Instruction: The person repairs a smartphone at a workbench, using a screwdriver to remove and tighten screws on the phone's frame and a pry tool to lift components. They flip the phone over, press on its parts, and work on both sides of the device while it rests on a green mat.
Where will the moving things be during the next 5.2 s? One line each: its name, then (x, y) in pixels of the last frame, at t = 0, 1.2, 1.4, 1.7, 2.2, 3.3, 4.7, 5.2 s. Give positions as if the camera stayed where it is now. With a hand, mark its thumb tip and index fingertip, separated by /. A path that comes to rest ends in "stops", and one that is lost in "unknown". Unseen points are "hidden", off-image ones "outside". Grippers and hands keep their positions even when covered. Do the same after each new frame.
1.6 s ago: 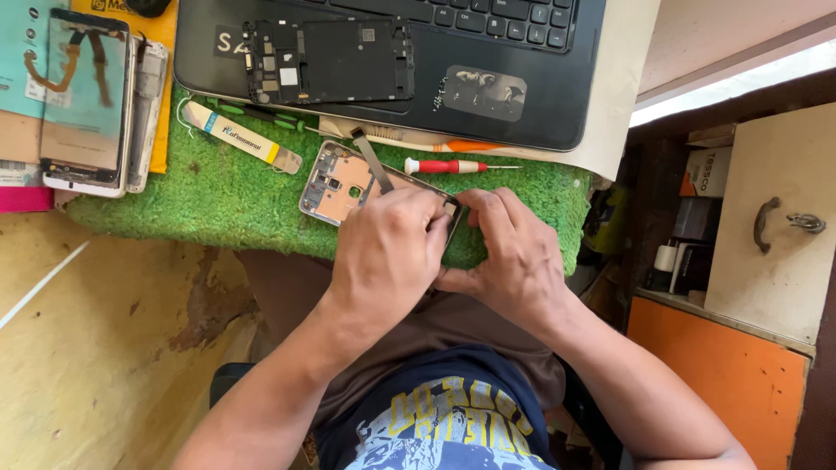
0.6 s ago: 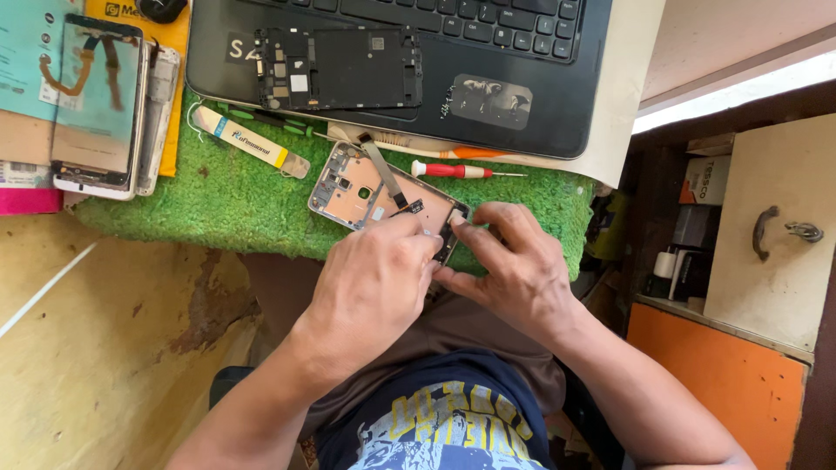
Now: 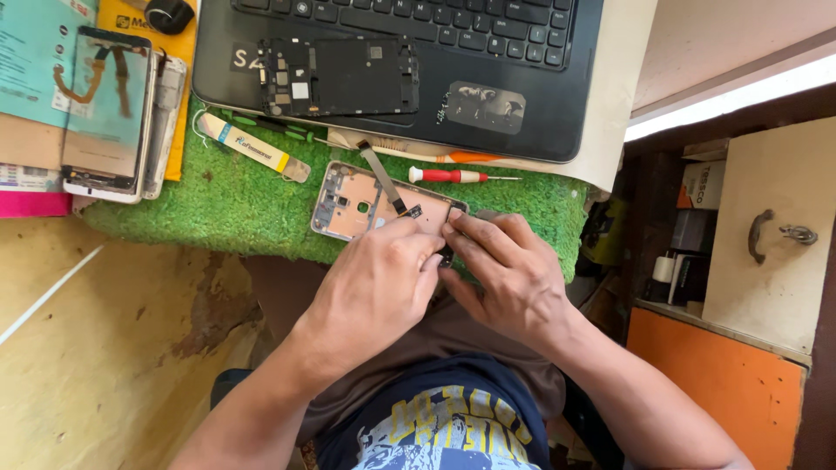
dark flex cable with small circuit board: (385, 180) (406, 219) (411, 217) (443, 226) (443, 227) (437, 235) (444, 246) (443, 240)
left hand: (435, 258)/(439, 247) (396, 222)/(406, 201) (400, 223)/(426, 198) (438, 242)/(441, 211) (444, 244)/(441, 222) (436, 239)/(436, 218) (428, 249)/(426, 235) (422, 256)/(430, 247)
right hand: (446, 268)/(449, 227) (448, 264)/(479, 199) (448, 261)/(483, 197) (447, 260)/(497, 192) (447, 265)/(498, 195) (445, 263)/(500, 187) (433, 282)/(511, 196) (436, 279)/(509, 195)

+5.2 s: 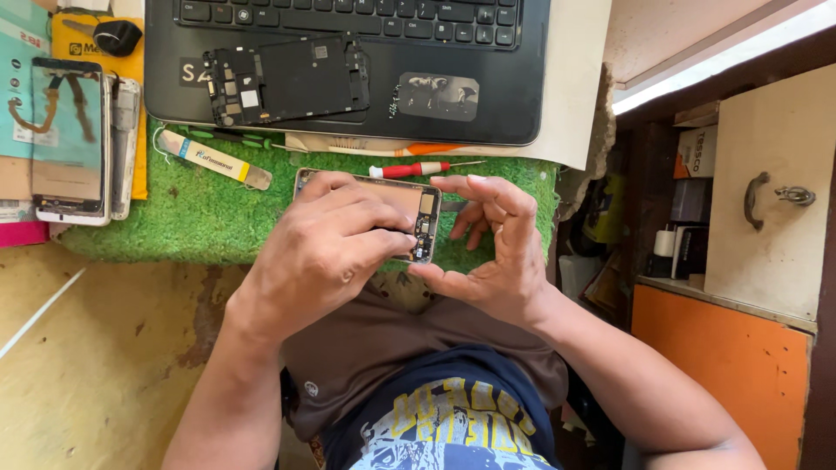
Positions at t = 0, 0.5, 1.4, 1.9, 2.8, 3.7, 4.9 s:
left hand: (394, 252)/(400, 242) (407, 253)/(413, 238) (407, 259)/(420, 241) (403, 247)/(416, 231) (412, 246)/(410, 233) (405, 250)/(409, 232) (408, 245)/(416, 224)
right hand: (415, 274)/(475, 183) (417, 272)/(476, 185) (417, 273)/(474, 184) (419, 270)/(475, 184) (433, 266)/(452, 166) (432, 273)/(457, 166) (441, 256)/(435, 247)

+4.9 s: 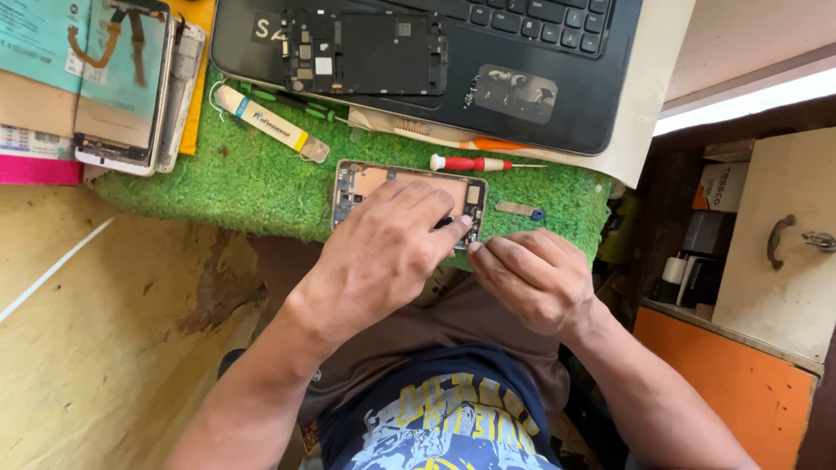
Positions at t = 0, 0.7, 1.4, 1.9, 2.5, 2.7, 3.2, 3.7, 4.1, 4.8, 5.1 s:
small metal pry tool with blue tip: (520, 210) (520, 210) (506, 229) (477, 235) (482, 227) (484, 224) (488, 219) hidden hidden hidden hidden
left hand: (451, 240)/(461, 219) (450, 244)/(463, 220) (448, 257)/(467, 238) (449, 256)/(460, 240) (450, 255)/(463, 237) (450, 255)/(467, 234) (448, 257)/(473, 219) stops
right hand: (478, 255)/(477, 245) (480, 256)/(475, 244) (518, 237)/(520, 223) (494, 240)/(488, 229) (496, 268)/(482, 248) (502, 238)/(499, 226) (512, 226)/(507, 213) (501, 217)/(495, 204) stops

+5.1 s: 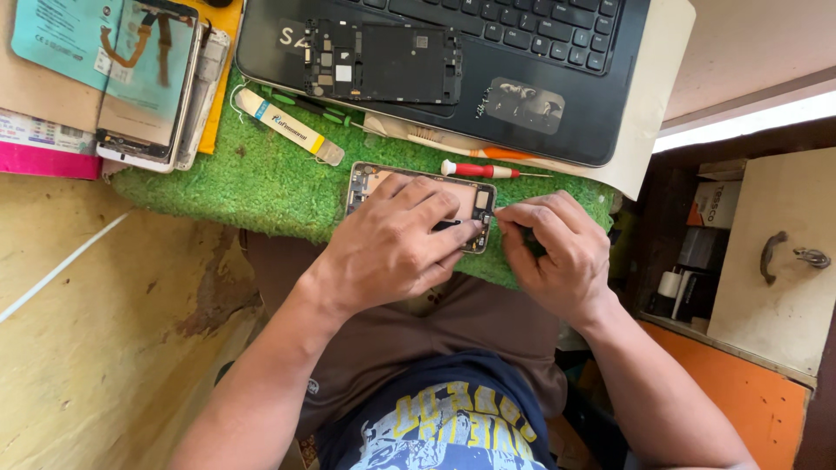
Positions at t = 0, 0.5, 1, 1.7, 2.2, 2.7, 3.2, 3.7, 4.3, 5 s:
red and white precision screwdriver: (487, 171) (487, 171) (483, 171) (545, 72) (529, 70) (546, 71) (518, 150) (518, 143) (555, 171) (544, 209)
right hand: (509, 221)/(505, 210) (541, 189)/(536, 178) (506, 184)/(492, 161) (532, 88)/(603, 20) (516, 90)/(578, 11) (542, 88)/(610, 10) (494, 137)/(493, 118) (498, 140)/(497, 130) (534, 159)/(550, 161) (520, 213)/(531, 203)

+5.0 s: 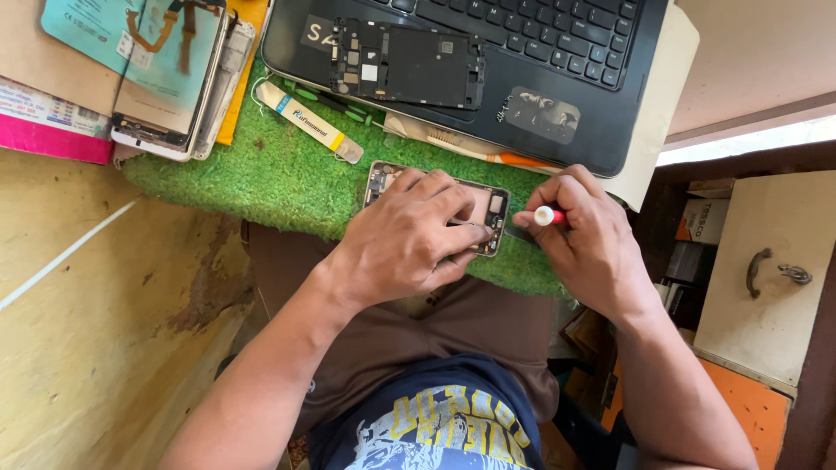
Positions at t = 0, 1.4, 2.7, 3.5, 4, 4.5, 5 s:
red and white precision screwdriver: (553, 217) (607, 236) (560, 250) stops
right hand: (527, 219)/(538, 210) (638, 223)/(580, 214) (546, 252)/(578, 241) stops

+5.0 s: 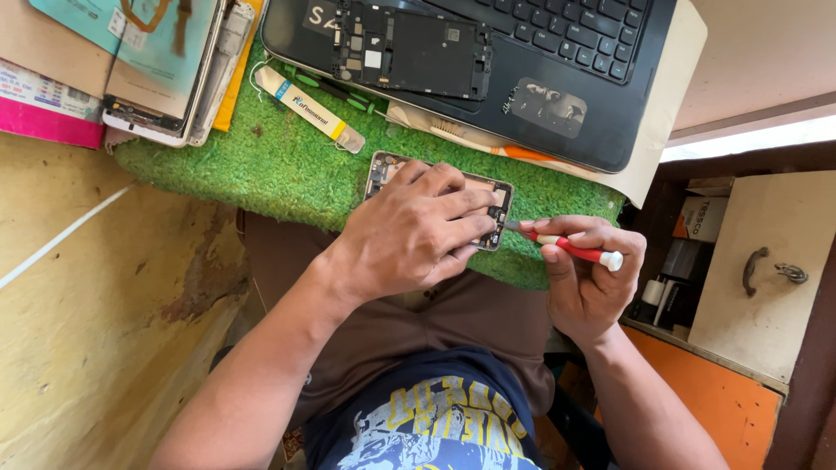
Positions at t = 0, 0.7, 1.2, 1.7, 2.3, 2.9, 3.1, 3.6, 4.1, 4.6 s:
red and white precision screwdriver: (567, 245) (564, 244) (564, 243) (566, 242) (555, 237) (545, 212) (530, 224) (530, 216) (537, 212) (521, 218)
right hand: (549, 248)/(582, 237) (547, 249)/(580, 235) (547, 246)/(580, 233) (550, 246)/(582, 231) (536, 238)/(570, 222) (552, 215)/(555, 170) (514, 218)/(524, 182) (517, 219)/(532, 186) (546, 217)/(547, 184) (523, 217)/(524, 200)

